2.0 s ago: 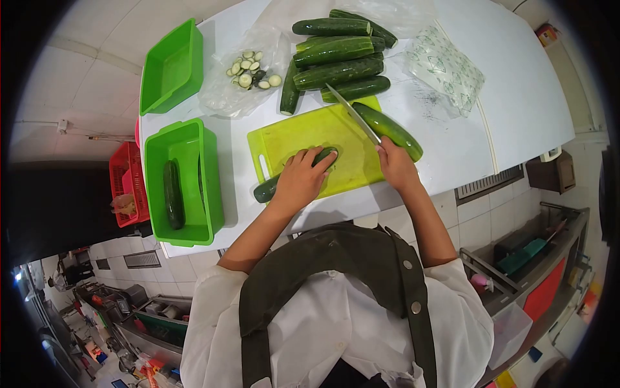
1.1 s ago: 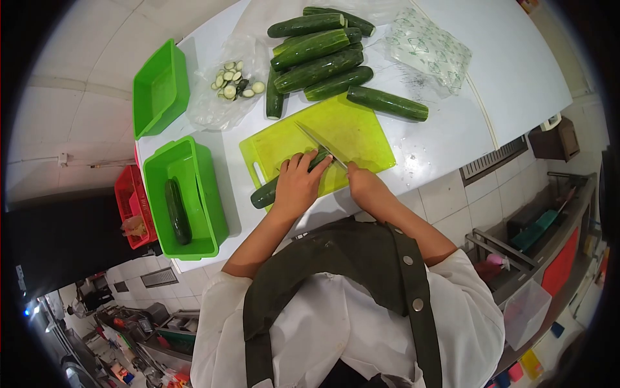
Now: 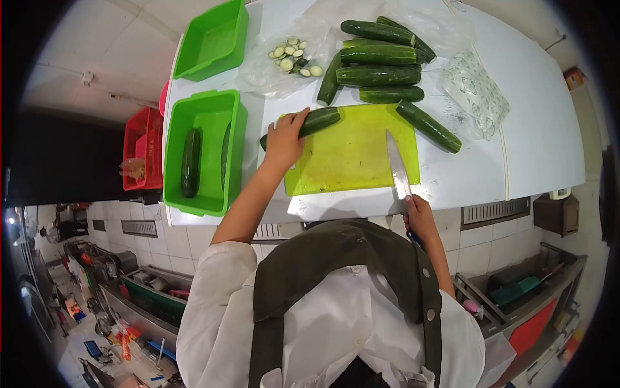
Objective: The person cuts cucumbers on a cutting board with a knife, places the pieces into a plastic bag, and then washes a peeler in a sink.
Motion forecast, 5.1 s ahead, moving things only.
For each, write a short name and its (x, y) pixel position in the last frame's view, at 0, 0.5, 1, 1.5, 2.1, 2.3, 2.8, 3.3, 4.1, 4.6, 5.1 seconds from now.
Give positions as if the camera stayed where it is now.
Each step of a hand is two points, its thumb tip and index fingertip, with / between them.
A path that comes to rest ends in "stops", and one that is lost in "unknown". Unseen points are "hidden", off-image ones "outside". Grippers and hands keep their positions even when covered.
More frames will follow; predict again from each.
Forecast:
blue-handled kitchen knife: (399, 175) (351, 190) (313, 202) (298, 95) (303, 86) (298, 91) (372, 123) (407, 164) (410, 170) (391, 168) (378, 151)
dark green cucumber: (226, 155) (226, 155) (226, 155) (226, 155) (226, 155) (226, 155) (226, 155) (228, 155) (341, 163) stops
left hand: (306, 139)/(308, 108) (289, 145)/(281, 120) (281, 204)/(281, 193) (255, 160)/(251, 143) (281, 74)/(287, 77) (281, 70)/(286, 72) (264, 90)/(260, 84) (233, 166)/(228, 167) (343, 179)/(348, 148) (364, 169)/(377, 150) (365, 169)/(378, 151)
right hand: (406, 196)/(404, 207) (354, 205)/(359, 215) (323, 217)/(328, 230) (298, 116)/(304, 125) (291, 77)/(296, 83) (290, 86)/(295, 91) (379, 140)/(379, 148) (412, 182)/(408, 187) (415, 197)/(416, 200) (401, 196)/(404, 199) (391, 179)/(391, 178)

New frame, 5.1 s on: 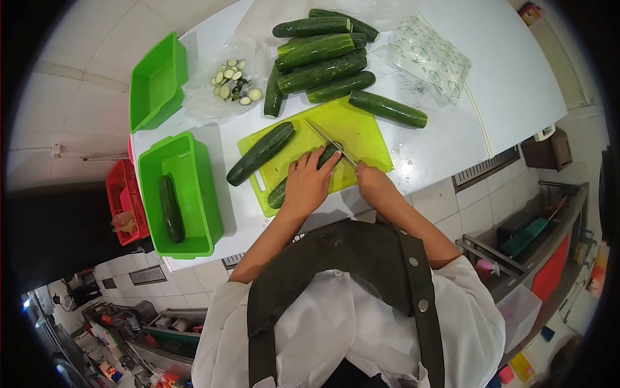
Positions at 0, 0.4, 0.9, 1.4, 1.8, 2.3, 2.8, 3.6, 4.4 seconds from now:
blue-handled kitchen knife: (340, 150) (362, 150) (345, 163) (344, 166) (337, 159) (405, 148) (405, 148) (397, 138) (394, 144)
dark green cucumber: (303, 176) (291, 173) (290, 176) (290, 176) (287, 179) (279, 164) stops
dark green cucumber: (171, 208) (171, 208) (171, 208) (171, 208) (171, 208) (171, 208) (171, 208) (169, 207) (214, 172)
left hand: (330, 174)/(337, 153) (300, 189)/(263, 157) (311, 187)/(313, 159) (315, 175)/(324, 152) (314, 178)/(320, 154) (333, 153)/(339, 141) (189, 133)/(165, 123) (172, 207)/(162, 205) (223, 199)/(203, 167)
right hand: (361, 175)/(362, 174) (374, 174)/(379, 177) (362, 186)/(366, 188) (361, 191)/(365, 193) (353, 181)/(357, 182) (407, 177)/(409, 179) (408, 179)/(407, 180) (403, 171)/(401, 172) (400, 174)/(402, 173)

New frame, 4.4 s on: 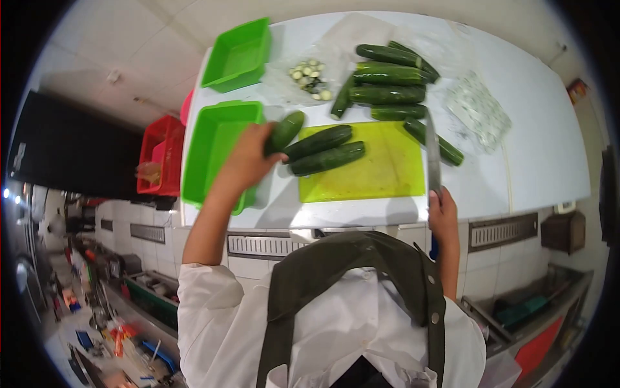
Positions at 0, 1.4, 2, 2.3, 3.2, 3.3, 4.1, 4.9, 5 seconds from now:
blue-handled kitchen knife: (433, 167) (411, 166) (423, 166) (411, 173) (409, 164) (411, 164) (471, 194) (476, 162) (465, 155)
dark green cucumber: (282, 135) (370, 173) (367, 167) (367, 175) (362, 176) (361, 176) (353, 167) stops
left hand: (282, 159)/(276, 126) (376, 178)/(403, 164) (353, 184)/(355, 152) (364, 192)/(377, 168) (386, 179)/(400, 166) (385, 180)/(399, 167) (421, 167)/(415, 143) (320, 124)/(305, 103) (287, 140)/(268, 123)
right hand: (432, 193)/(433, 194) (416, 196)/(418, 197) (425, 193)/(427, 196) (415, 198)/(417, 200) (413, 196)/(410, 193) (413, 194)/(411, 192) (460, 216)/(461, 220) (472, 188)/(478, 186) (470, 181)/(475, 175)

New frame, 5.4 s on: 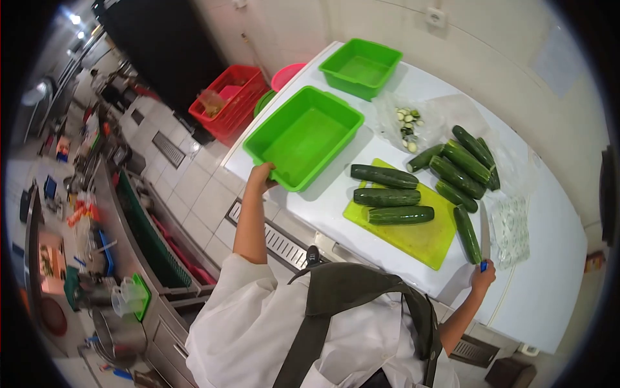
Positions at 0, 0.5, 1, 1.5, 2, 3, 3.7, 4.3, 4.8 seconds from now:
large green plastic tub: (304, 137) (209, 242) outside outside outside (336, 131) hidden hidden hidden
left hand: (274, 164)/(271, 163) (184, 281)/(184, 277) outside outside outside (350, 179)/(330, 145) (470, 365)/(476, 356) unknown
right hand: (480, 267)/(489, 260) (446, 215)/(449, 200) (330, 217)/(318, 207) (331, 229)/(319, 221) (345, 238)/(335, 228) (425, 320)/(434, 311) outside outside unknown

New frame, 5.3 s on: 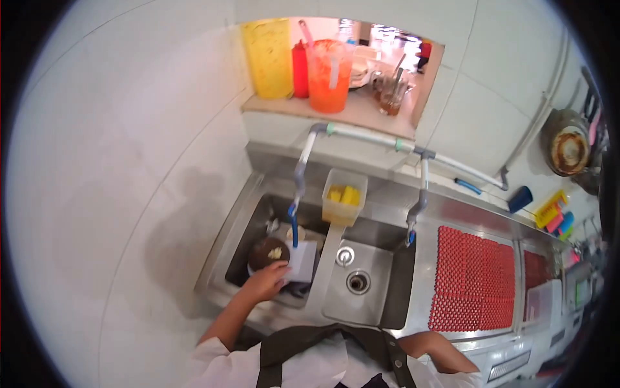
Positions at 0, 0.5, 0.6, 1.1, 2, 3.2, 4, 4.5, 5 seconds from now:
orange-stained clear pitcher: (329, 77) (326, 76) (328, 77) (372, 112) (364, 92) (316, 70) (335, 77) (317, 77) (317, 77)
yellow plastic pitcher: (268, 59) (268, 59) (268, 59) (269, 55) (251, 68) (248, 69) (257, 63) (264, 60) (264, 60)
left hand: (285, 283)/(290, 272) (266, 175)/(270, 172) (252, 171)/(255, 167) (275, 46)/(236, 43) (264, 66)/(226, 60) (263, 70)/(227, 57) (274, 65)/(237, 55) (297, 82)/(263, 62) (309, 122)/(308, 102)
right hand: (400, 359)/(393, 353) (324, 64)/(331, 65) (332, 58)/(335, 63) (416, 96)/(411, 111) (405, 81)/(399, 88) (288, 100)/(287, 91) (339, 70)/(356, 70) (325, 82)/(346, 74) (401, 79)/(410, 78)

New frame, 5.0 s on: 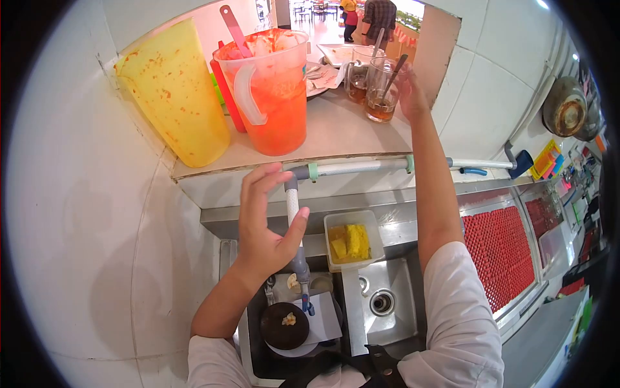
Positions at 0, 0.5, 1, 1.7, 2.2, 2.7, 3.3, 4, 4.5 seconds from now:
glass mug with tea and spoon: (383, 95) (382, 99) (386, 104) (407, 88) (390, 86) (447, 225) (510, 242) (512, 225) (558, 268)
glass mug with tea and straw: (361, 78) (360, 78) (371, 69) (372, 77) (368, 95) (437, 232) (502, 249) (505, 230) (552, 266)
left hand: (302, 209)/(289, 173) (356, 100)/(345, 85) (361, 97)/(360, 87) (379, 102)/(383, 97) (352, 197)/(372, 163) outside/(350, 380) (457, 369)/(459, 358) (459, 357)/(458, 346) (417, 375)/(422, 362)
right hand: (400, 70)/(401, 64) (387, 89)/(406, 71) (379, 97)/(412, 84) (393, 90)/(419, 88) (368, 94)/(373, 96) (456, 186)/(454, 191) (515, 242)/(515, 239) (515, 227)/(517, 227) (483, 240)/(483, 221)

